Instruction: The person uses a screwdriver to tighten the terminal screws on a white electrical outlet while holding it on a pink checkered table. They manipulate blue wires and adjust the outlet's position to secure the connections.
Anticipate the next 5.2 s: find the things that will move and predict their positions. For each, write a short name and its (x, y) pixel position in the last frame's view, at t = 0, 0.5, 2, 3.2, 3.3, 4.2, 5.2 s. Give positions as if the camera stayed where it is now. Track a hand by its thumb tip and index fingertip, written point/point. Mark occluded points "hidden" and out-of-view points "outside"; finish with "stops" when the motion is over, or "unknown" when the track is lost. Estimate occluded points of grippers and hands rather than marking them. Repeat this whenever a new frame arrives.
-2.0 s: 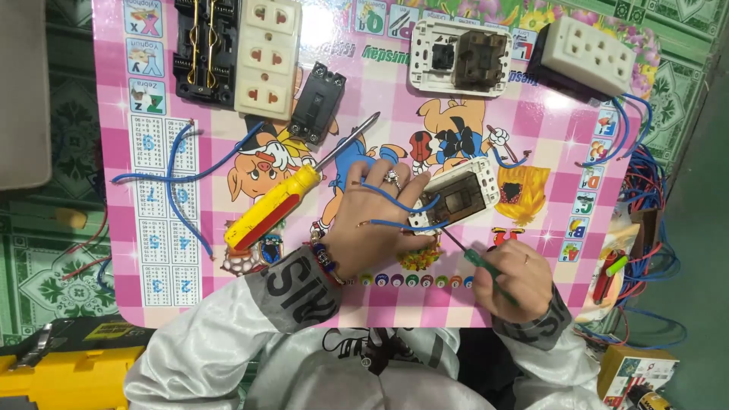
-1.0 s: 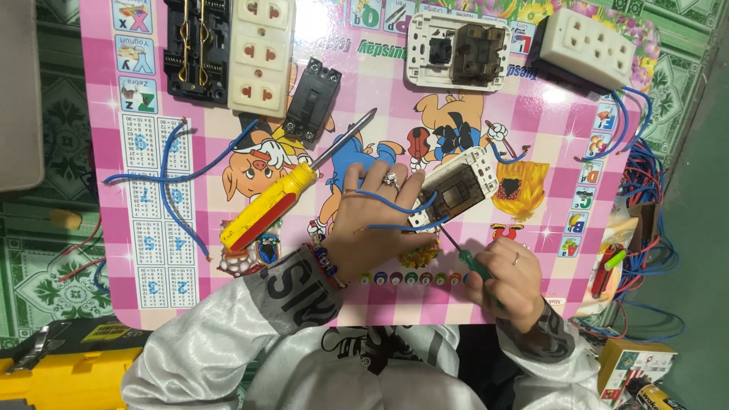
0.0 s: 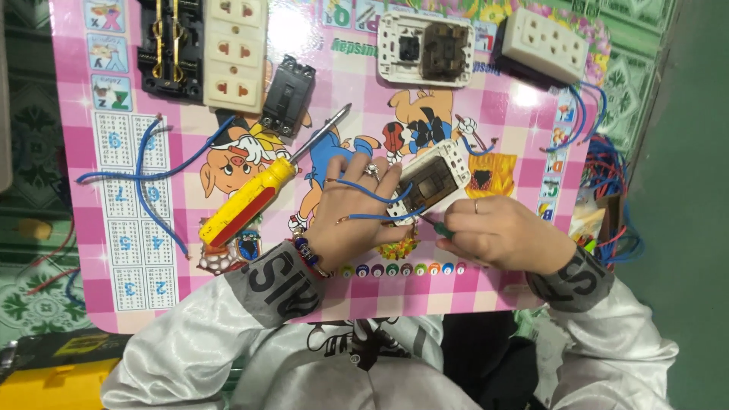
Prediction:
white outlet with two blue wires: (428, 183) (424, 180) (433, 174) stops
small green screwdriver: (443, 231) (437, 224) (466, 247) (450, 242) (451, 241) (475, 241) (445, 219)
left hand: (410, 225)/(399, 169) (405, 221)/(388, 177) (425, 227)/(412, 158) (418, 217)/(408, 156) (419, 217)/(410, 154) (423, 215)/(409, 152) (417, 213)/(408, 155)
right hand: (441, 239)/(460, 244) (434, 236)/(457, 239) (479, 266)/(483, 267) (463, 250)/(471, 262) (456, 249)/(469, 259) (501, 260)/(469, 260) (502, 260)/(478, 262)

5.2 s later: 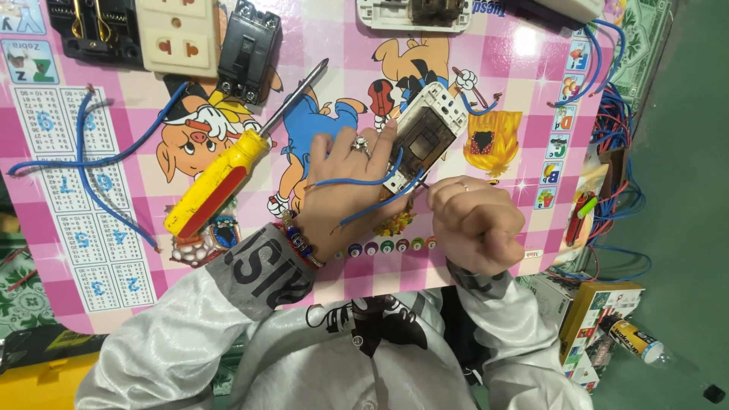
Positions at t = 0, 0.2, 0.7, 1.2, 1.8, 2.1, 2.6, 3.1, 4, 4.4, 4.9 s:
white outlet with two blue wires: (423, 137) (423, 137) (423, 137) (421, 139) (420, 140) (415, 152) (420, 170) (408, 169) (400, 177) (400, 197) (392, 188)
small green screwdriver: (439, 195) (441, 194) (441, 192) (438, 190) (438, 189) (549, 146) (459, 164) (426, 195) (473, 196) (470, 184) (463, 137)
left hand: (408, 188)/(395, 122) (409, 190)/(396, 121) (414, 196)/(397, 123) (408, 199)/(396, 123) (415, 199)/(395, 120) (422, 214)/(396, 121) (428, 212)/(408, 127) (414, 204)/(400, 121) (423, 210)/(396, 125) (434, 214)/(405, 154) (427, 221)/(397, 134)
right hand: (503, 241)/(476, 240) (501, 238)/(481, 240) (499, 236)/(481, 241) (499, 235)/(480, 238) (536, 236)/(504, 243) (641, 126)/(612, 150) (527, 105)/(517, 132) (402, 191)/(407, 181) (436, 190)/(428, 187) (446, 185)/(433, 187) (451, 153)/(454, 101)

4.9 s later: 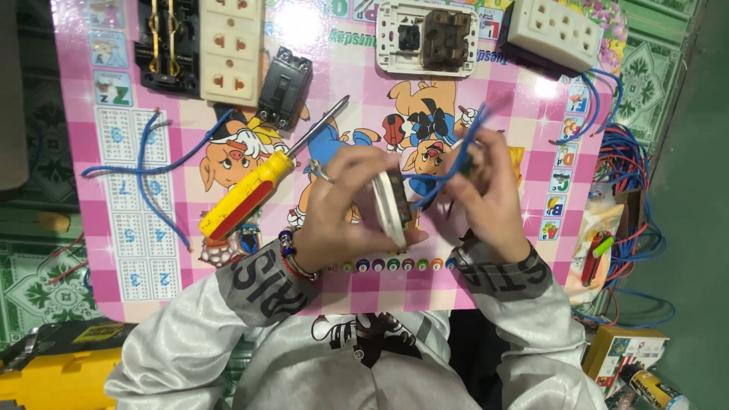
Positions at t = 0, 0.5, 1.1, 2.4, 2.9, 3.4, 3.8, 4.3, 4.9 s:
white outlet with two blue wires: (393, 205) (246, 264) (243, 316) (379, 192) (379, 192) (125, 137) (276, 160) (415, 227) (392, 204)
small green screwdriver: (462, 169) (448, 155) (448, 155) (448, 155) (448, 155) (448, 155) (448, 155) (458, 140) (631, 148)
large yellow and red screwdriver: (265, 179) (275, 170) (553, 234) (611, 258) (619, 277) (423, 188) (328, 168) (325, 162) (325, 162)
left hand: (424, 237)/(397, 160) (306, 316)/(215, 203) (303, 366)/(232, 264) (398, 228)/(384, 148) (400, 227)/(384, 152) (164, 184)/(28, 86) (311, 210)/(231, 111) (447, 263)/(421, 188) (424, 239)/(384, 163)
right hand: (449, 180)/(455, 137) (265, 202)/(283, 216) (677, 271)/(579, 198) (663, 318)/(700, 280) (621, 342)/outside (414, 239)/(449, 228) (371, 225)/(337, 209) (454, 156)/(468, 159) (651, 135)/(626, 142)

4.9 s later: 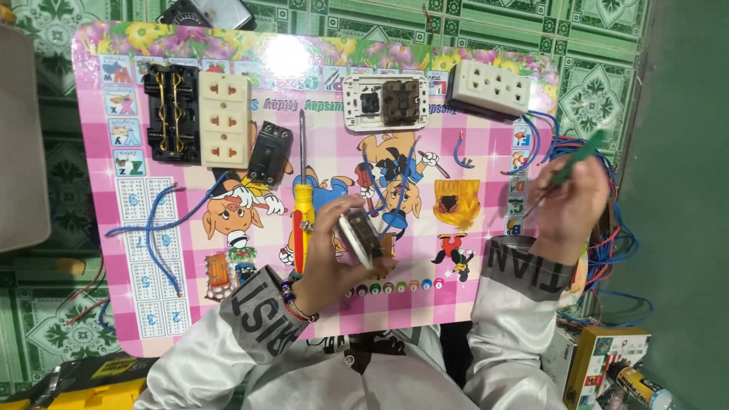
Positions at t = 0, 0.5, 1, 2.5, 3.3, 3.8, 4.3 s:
white outlet with two blue wires: (361, 238) (364, 242) (364, 240) (361, 222) (357, 219) (349, 233) (352, 232)
small green screwdriver: (564, 173) (494, 276) (439, 271) (399, 264) (398, 268) (407, 252) (435, 284)
left hand: (391, 265)/(351, 206) (392, 259)/(363, 220) (393, 259)/(358, 211) (380, 243)/(357, 190) (373, 225)/(336, 205) (382, 235)/(338, 207) (389, 233)/(339, 204)
right hand: (577, 162)/(560, 168) (486, 270)/(505, 263) (420, 268)/(432, 263) (374, 260)/(377, 249) (371, 242)/(385, 248) (370, 254)/(383, 248) (408, 284)/(412, 277)

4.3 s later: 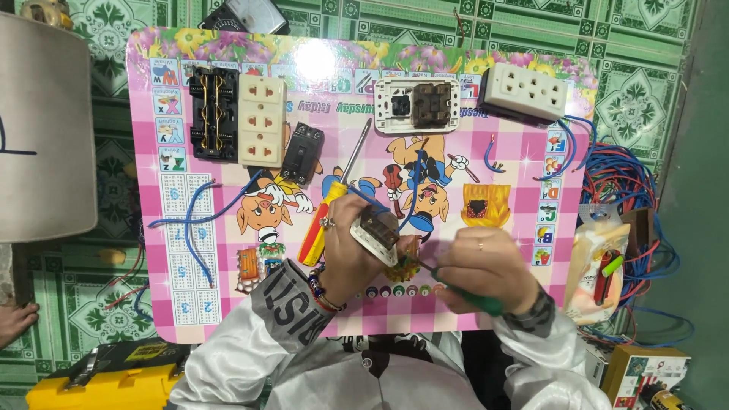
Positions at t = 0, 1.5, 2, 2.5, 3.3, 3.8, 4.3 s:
small green screwdriver: (459, 289) (455, 266) (445, 272) (430, 269) (404, 270) (416, 287) (420, 273)
left hand: (413, 236)/(365, 205) (410, 243)/(374, 211) (410, 241)/(366, 206) (409, 239)/(364, 206) (397, 230)/(370, 208) (415, 236)/(370, 208) (414, 236)/(372, 209)
right hand: (431, 288)/(436, 281) (463, 305)/(446, 271) (442, 290)/(444, 272) (423, 277)/(433, 270) (382, 256)/(400, 259) (419, 273)/(411, 268) (401, 262)/(407, 258)

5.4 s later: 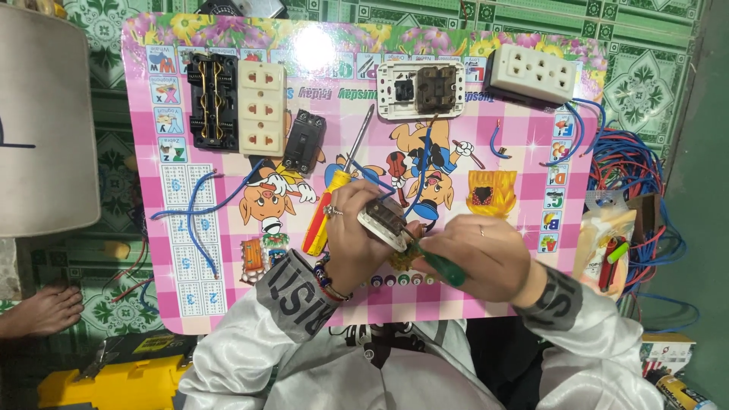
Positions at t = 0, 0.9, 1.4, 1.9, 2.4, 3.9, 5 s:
small green screwdriver: (437, 263) (446, 265) (428, 253) (465, 266) (445, 254) (450, 214) (425, 252)
left hand: (420, 222)/(377, 196) (420, 224)/(377, 199) (417, 223)/(375, 198) (417, 227)/(375, 198) (416, 230)/(374, 197) (419, 231)/(376, 181) (413, 226)/(373, 179)
right hand: (415, 266)/(415, 249) (425, 251)/(432, 251) (407, 246)/(422, 243) (453, 276)/(435, 257) (443, 259)/(431, 254) (427, 217)/(436, 201) (413, 250)/(410, 242)

